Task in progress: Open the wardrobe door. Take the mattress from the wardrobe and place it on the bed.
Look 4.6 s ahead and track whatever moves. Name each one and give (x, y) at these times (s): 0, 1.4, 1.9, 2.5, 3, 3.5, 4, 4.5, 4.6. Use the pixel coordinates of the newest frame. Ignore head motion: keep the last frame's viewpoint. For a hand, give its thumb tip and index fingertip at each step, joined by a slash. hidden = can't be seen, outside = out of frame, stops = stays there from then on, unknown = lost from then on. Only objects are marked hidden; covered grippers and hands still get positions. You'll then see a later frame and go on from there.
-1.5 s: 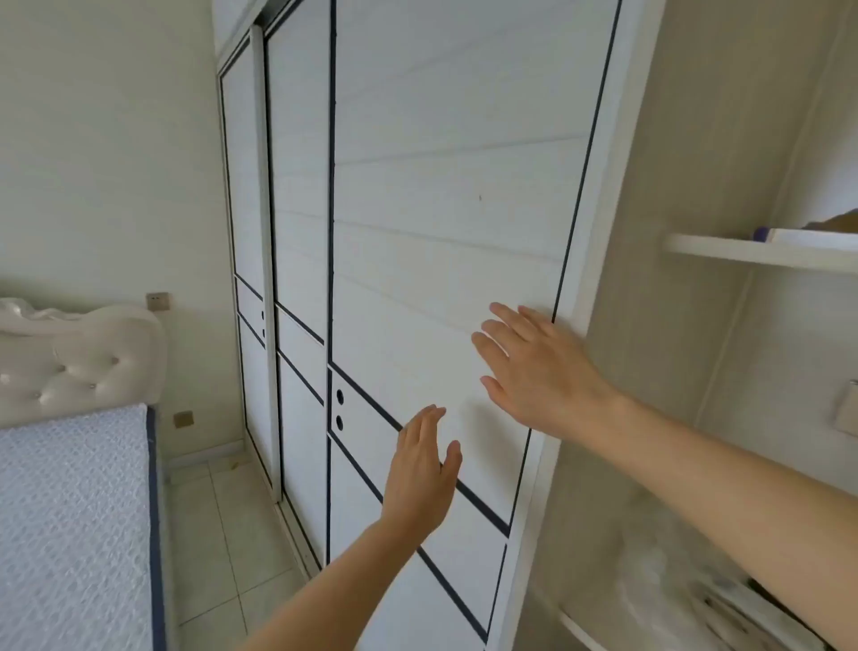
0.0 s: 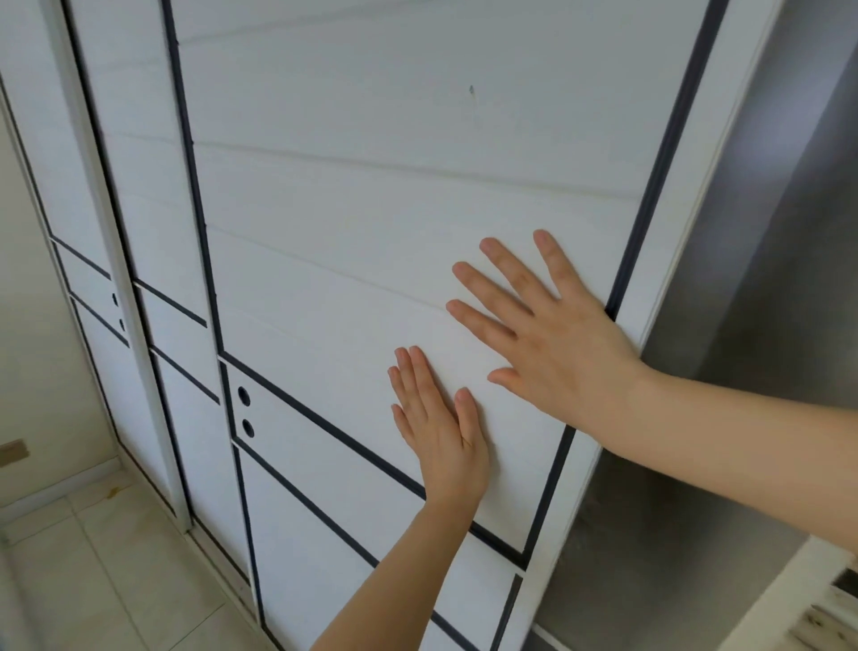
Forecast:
white sliding wardrobe door with black trim: (402, 295) (212, 242) (204, 238) (206, 240) (246, 372) stops
grey mattress pad with blue quilted panel: hidden (430, 373) (430, 373) (430, 373) (430, 373) (430, 373) (453, 376) (463, 380) (464, 380)
left hand: (454, 390)/(412, 350) (236, 282)/(215, 261) (215, 274)/(196, 253) (205, 278)/(192, 254) (228, 318)/(233, 296) (373, 378)/(385, 366) (410, 372)/(384, 351) (403, 376)/(359, 375) (405, 374)/(360, 373)
right hand: (479, 371)/(447, 288) (231, 262)/(203, 219) (208, 254)/(182, 213) (201, 244)/(178, 207) (249, 270)/(250, 256) (419, 337)/(422, 328) (461, 323)/(472, 312) (479, 321)/(498, 319) (478, 321)/(498, 319)

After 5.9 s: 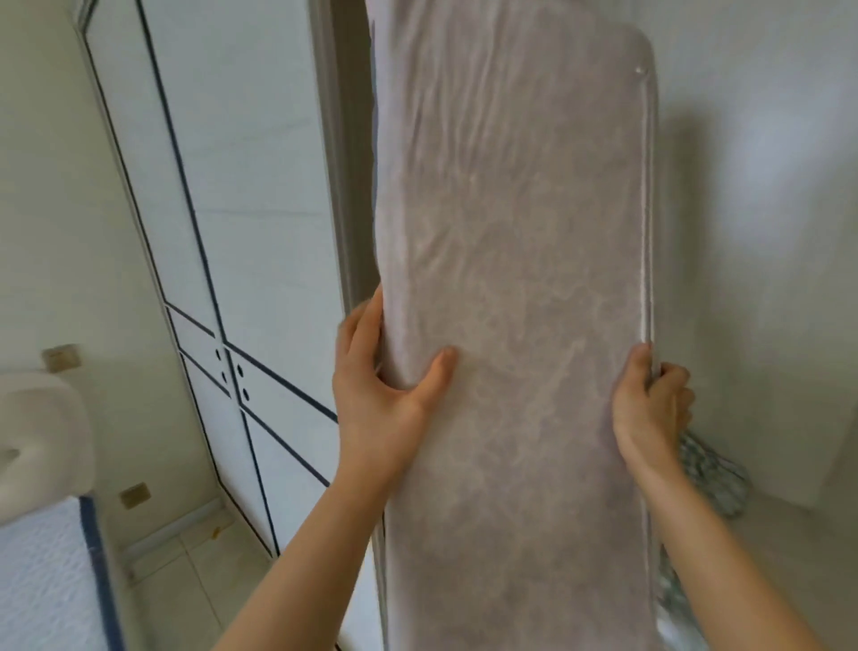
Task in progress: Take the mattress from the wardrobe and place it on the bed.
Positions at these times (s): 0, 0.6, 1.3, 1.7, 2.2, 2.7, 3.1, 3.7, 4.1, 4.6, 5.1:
grey mattress pad with blue quilted panel: (516, 349) outside outside outside outside outside outside outside outside outside outside
left hand: (450, 350)/(392, 282) outside outside outside outside outside outside outside outside outside outside
right hand: (649, 350)/(657, 374) (343, 381)/(382, 377) (68, 512)/(98, 529) (54, 461)/(40, 436) (0, 487)/outside outside outside outside (12, 489)/(20, 483) outside outside

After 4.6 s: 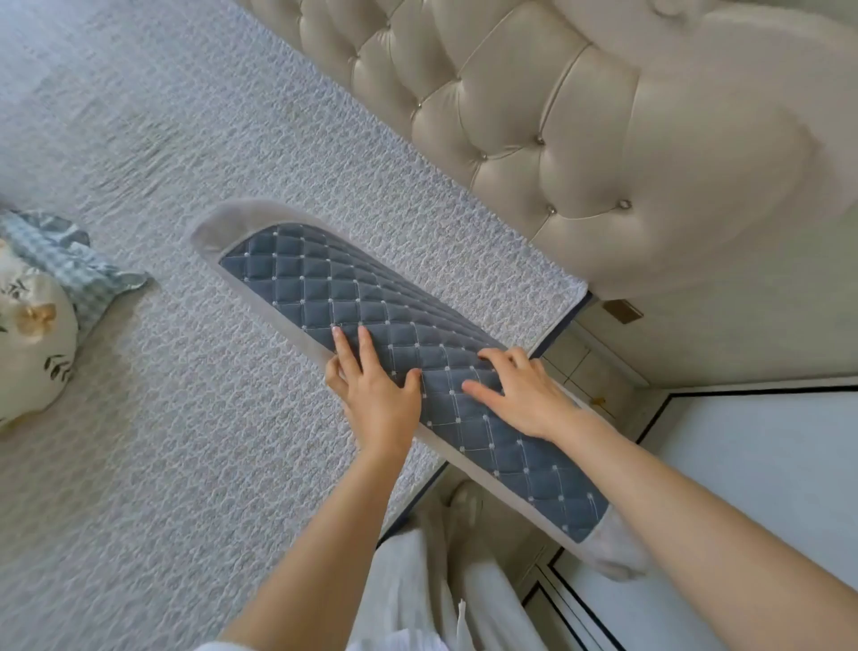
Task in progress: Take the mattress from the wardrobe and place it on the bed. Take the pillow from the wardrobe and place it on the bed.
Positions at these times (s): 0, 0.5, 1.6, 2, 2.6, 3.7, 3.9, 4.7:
grey mattress pad with blue quilted panel: (422, 376) (373, 432) (379, 260) (372, 192) (373, 185) (375, 207) (375, 207) hidden
left hand: (413, 366)/(359, 325) (354, 432)/(290, 437) (364, 270)/(294, 259) (349, 207)/(287, 202) (391, 231)/(335, 259) (343, 413)/(343, 399) (301, 583)/(296, 568) outside
right hand: (465, 382)/(480, 353) (422, 389)/(419, 361) (442, 207)/(448, 173) (420, 155)/(423, 125) (410, 195)/(407, 156) (362, 344)/(340, 326) (307, 490)/(283, 469) outside

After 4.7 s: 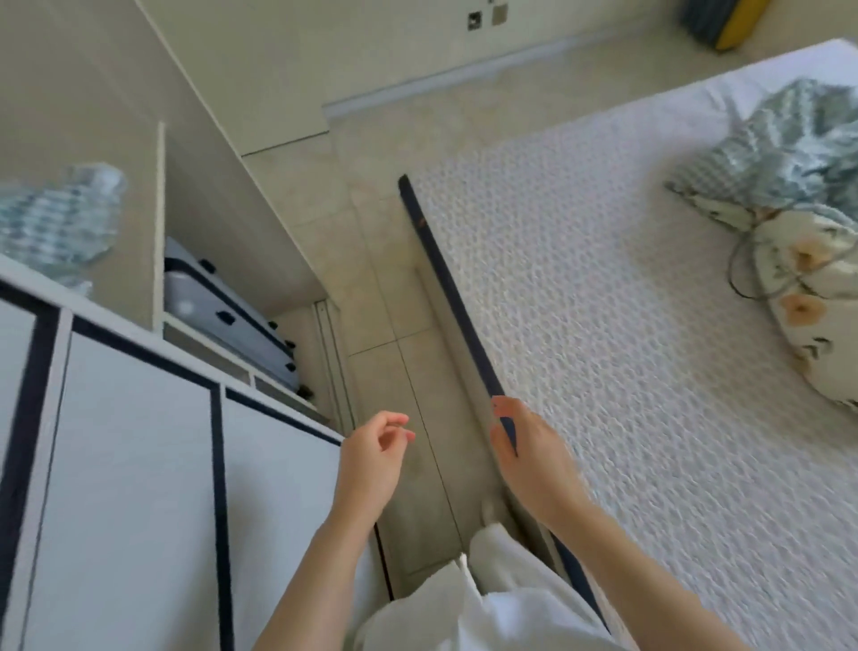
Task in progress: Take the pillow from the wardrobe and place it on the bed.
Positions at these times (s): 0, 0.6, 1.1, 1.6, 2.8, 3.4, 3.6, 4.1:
floral pillow with green gingham back: (54, 228) (54, 228) (54, 228) (54, 228) outside outside outside outside
left hand: (397, 432)/(410, 423) (276, 269)/(271, 262) (146, 234)/(128, 230) (34, 257)/(2, 259) (6, 343)/outside outside outside outside
right hand: (497, 425)/(494, 400) (345, 223)/(336, 212) (177, 186)/(166, 183) (62, 195)/(34, 191) (41, 251)/outside outside outside outside

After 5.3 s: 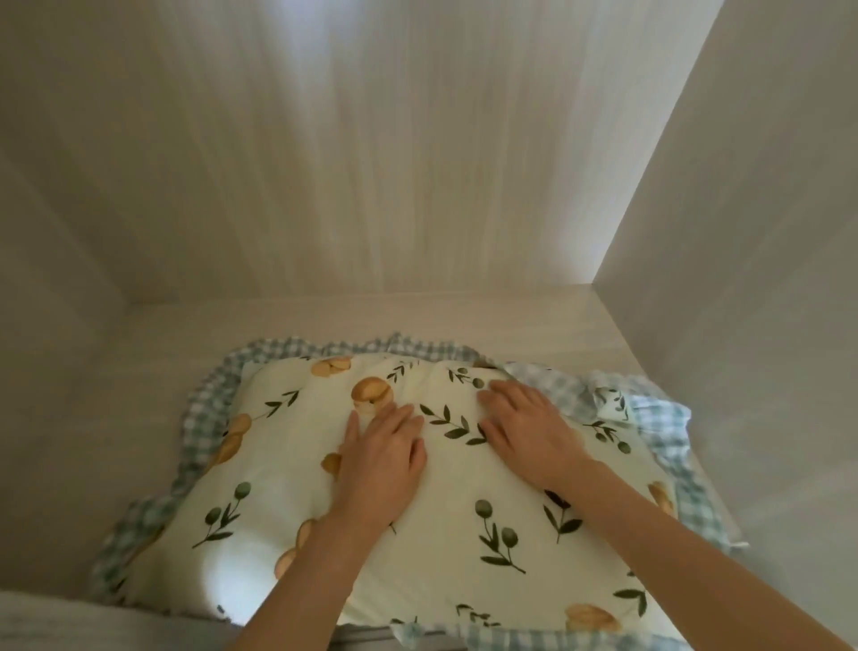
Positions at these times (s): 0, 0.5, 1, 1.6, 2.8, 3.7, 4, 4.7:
floral pillow with green gingham back: (422, 497) (473, 493) (511, 532) (485, 648) hidden hidden hidden hidden
left hand: (419, 434)/(420, 407) (397, 511)/(362, 489) (445, 550)/(338, 588) outside unknown
right hand: (483, 420)/(481, 395) (457, 388)/(456, 366) (500, 418)/(506, 396) (542, 473)/(528, 444) unknown

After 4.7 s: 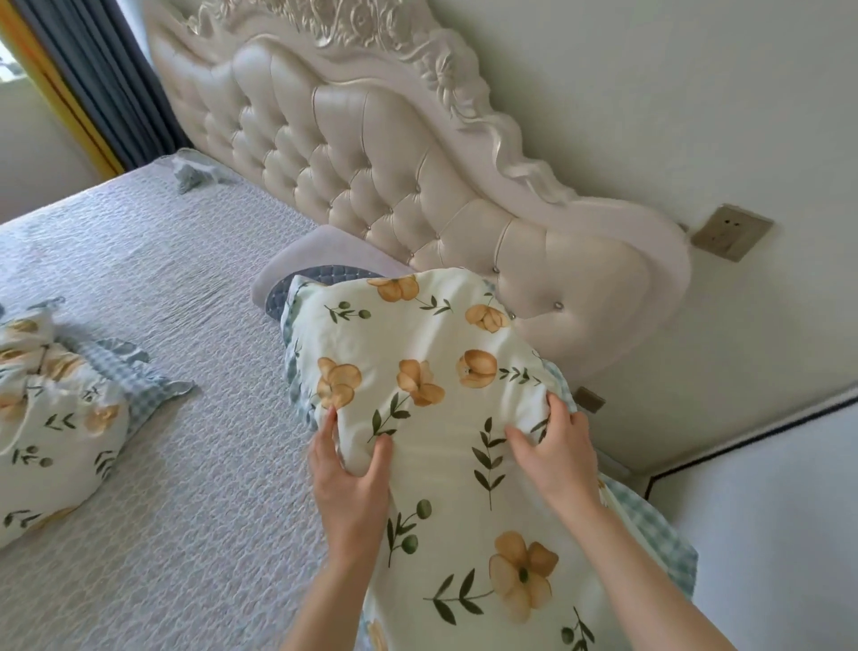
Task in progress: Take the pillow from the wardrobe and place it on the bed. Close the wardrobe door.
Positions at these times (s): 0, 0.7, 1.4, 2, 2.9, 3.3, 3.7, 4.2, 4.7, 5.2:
floral pillow with green gingham back: (449, 463) (435, 355) (384, 314) (391, 316) (391, 311) (391, 311) (391, 311) hidden hidden hidden
left hand: (389, 437)/(337, 403) (382, 317)/(337, 314) (381, 295)/(333, 294) (388, 309)/(344, 298) (464, 386)/(452, 384) (491, 456)/(490, 442) outside outside unknown
right hand: (507, 424)/(550, 389) (461, 286)/(477, 262) (417, 284)/(420, 259) (430, 292)/(437, 261) (477, 334)/(464, 315) (479, 387)/(453, 376) (469, 555)/(432, 560) outside unknown

